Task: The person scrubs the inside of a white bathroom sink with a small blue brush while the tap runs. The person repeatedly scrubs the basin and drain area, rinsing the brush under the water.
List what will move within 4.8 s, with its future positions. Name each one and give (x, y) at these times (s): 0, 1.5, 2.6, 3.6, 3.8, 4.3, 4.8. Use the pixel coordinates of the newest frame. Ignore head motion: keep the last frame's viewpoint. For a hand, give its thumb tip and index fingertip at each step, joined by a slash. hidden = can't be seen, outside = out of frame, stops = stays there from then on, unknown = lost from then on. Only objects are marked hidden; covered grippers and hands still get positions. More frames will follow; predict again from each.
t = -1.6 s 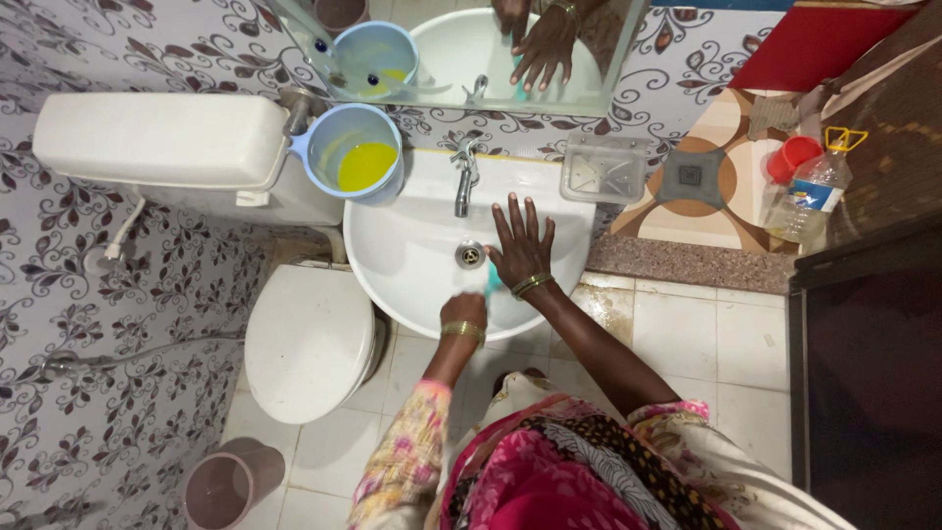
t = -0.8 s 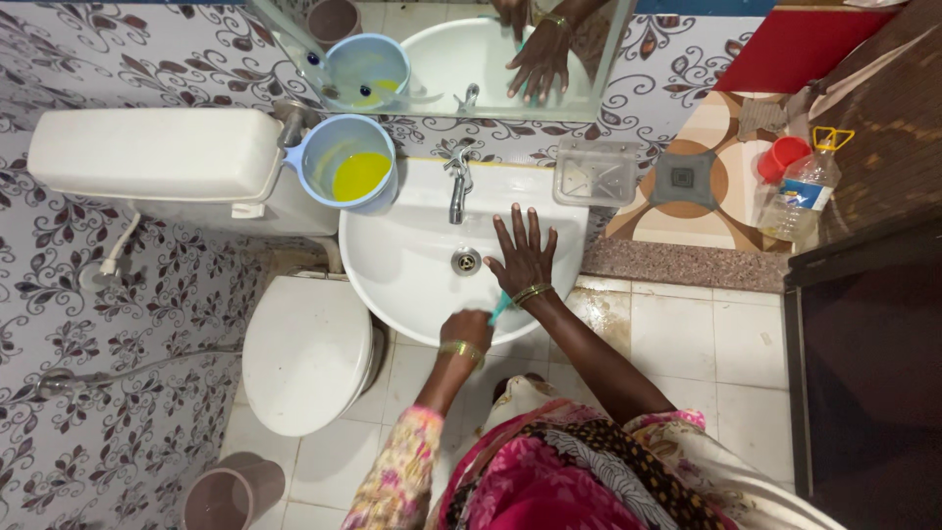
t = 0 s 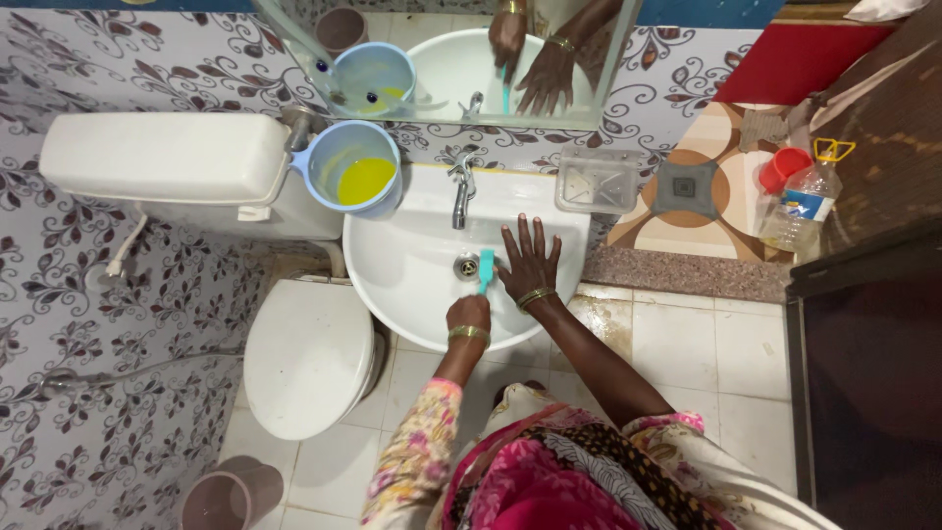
turquoise scrub brush: (484, 278) (435, 269) (497, 289) (502, 293) (498, 317) (497, 309) (491, 302)
left hand: (478, 303)/(481, 309) (436, 303)/(438, 306) (482, 315)/(484, 313) (505, 301)/(505, 295) (478, 334)/(482, 326) (478, 335)/(478, 333) (475, 327)/(477, 328)

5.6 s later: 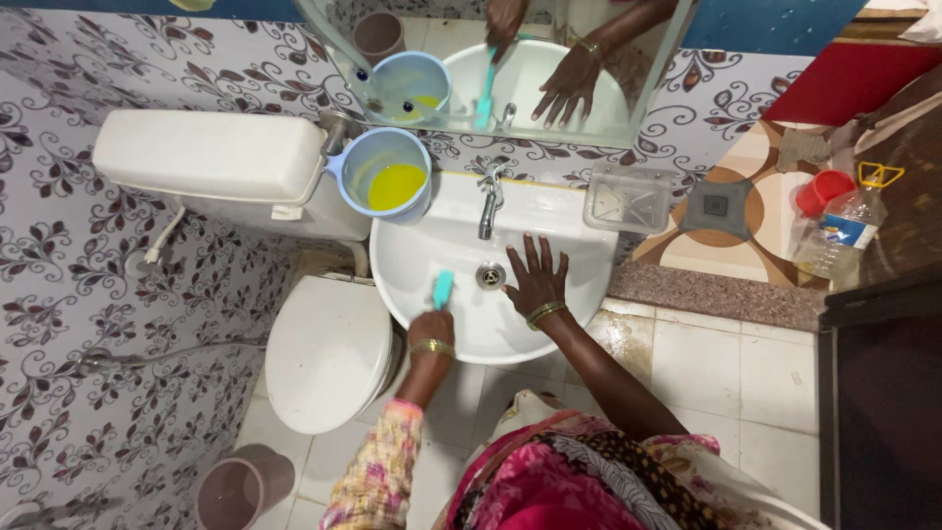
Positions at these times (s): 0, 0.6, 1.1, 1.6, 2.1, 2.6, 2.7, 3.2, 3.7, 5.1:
turquoise scrub brush: (442, 296) (439, 279) (504, 317) (515, 323) (513, 323) (525, 324) (527, 310) (518, 311) (467, 310) (533, 324)
left hand: (440, 326)/(441, 329) (439, 315)/(441, 318) (489, 335)/(488, 336) (497, 335)/(500, 330) (498, 336)/(499, 333) (518, 335)/(523, 323) (530, 318)/(534, 310) (505, 330)/(505, 330) (452, 341)/(453, 342) (523, 336)/(528, 327)
right hand: (505, 291)/(510, 248) (507, 295)/(510, 254) (512, 287)/(511, 254) (515, 283)/(514, 249) (513, 285)/(513, 251) (523, 274)/(528, 240) (521, 274)/(528, 241) (519, 279)/(527, 245) (520, 282)/(529, 244) (527, 288)/(531, 252)

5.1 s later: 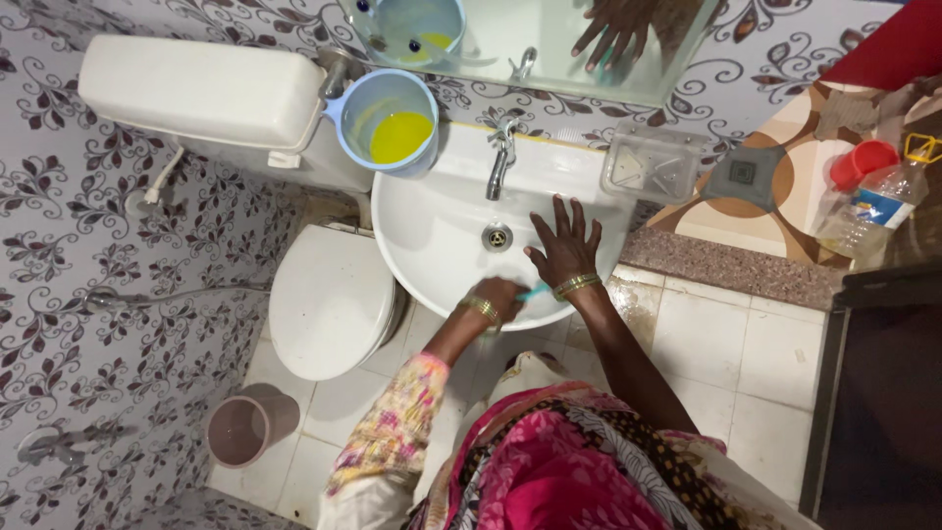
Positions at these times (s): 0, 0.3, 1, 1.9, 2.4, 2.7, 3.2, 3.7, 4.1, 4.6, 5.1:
turquoise scrub brush: (531, 291) (526, 280) (516, 252) (533, 243) (422, 215) (449, 237) (488, 261) (505, 256) (512, 245) (516, 273) (492, 251)
left hand: (520, 303)/(526, 294) (512, 298)/(516, 292) (510, 283)/(512, 286) (522, 281)/(519, 277) (425, 254)/(426, 253) (439, 263)/(438, 264) (483, 273)/(494, 259) (504, 265)/(534, 275) (538, 296)/(523, 276) (480, 252)/(462, 224) (485, 236)/(467, 215)
right hand: (528, 254)/(534, 216) (524, 248)/(536, 210) (525, 249)/(539, 208) (537, 250)/(546, 213) (532, 252)/(540, 214) (491, 276)/(492, 253) (480, 275)/(481, 292) (513, 279)/(512, 287) (539, 270)/(534, 259) (548, 295)/(549, 285) (502, 281)/(501, 275)

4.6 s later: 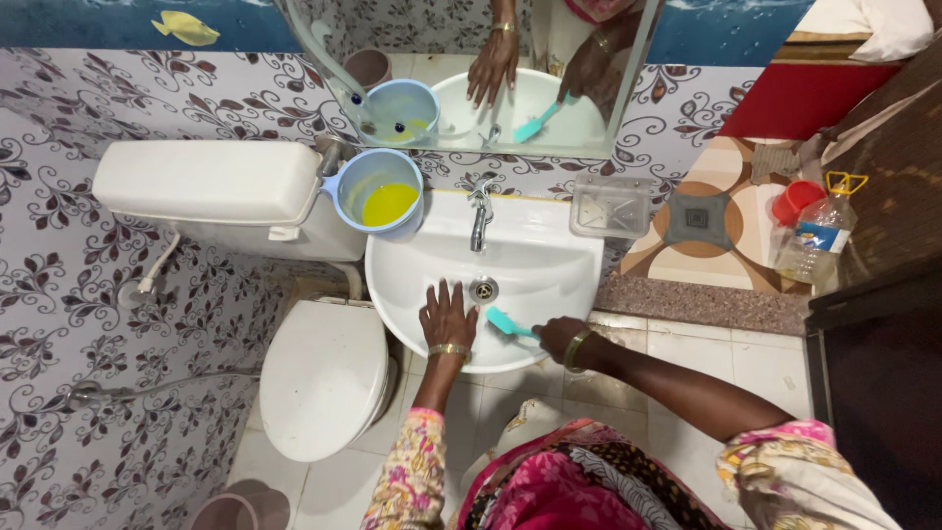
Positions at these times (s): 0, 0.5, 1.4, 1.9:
turquoise scrub brush: (511, 327) (486, 309) (447, 281) (440, 295)
right hand: (543, 345)/(542, 336) (498, 337)/(497, 332) (479, 323)/(479, 312) (493, 334)/(482, 320)

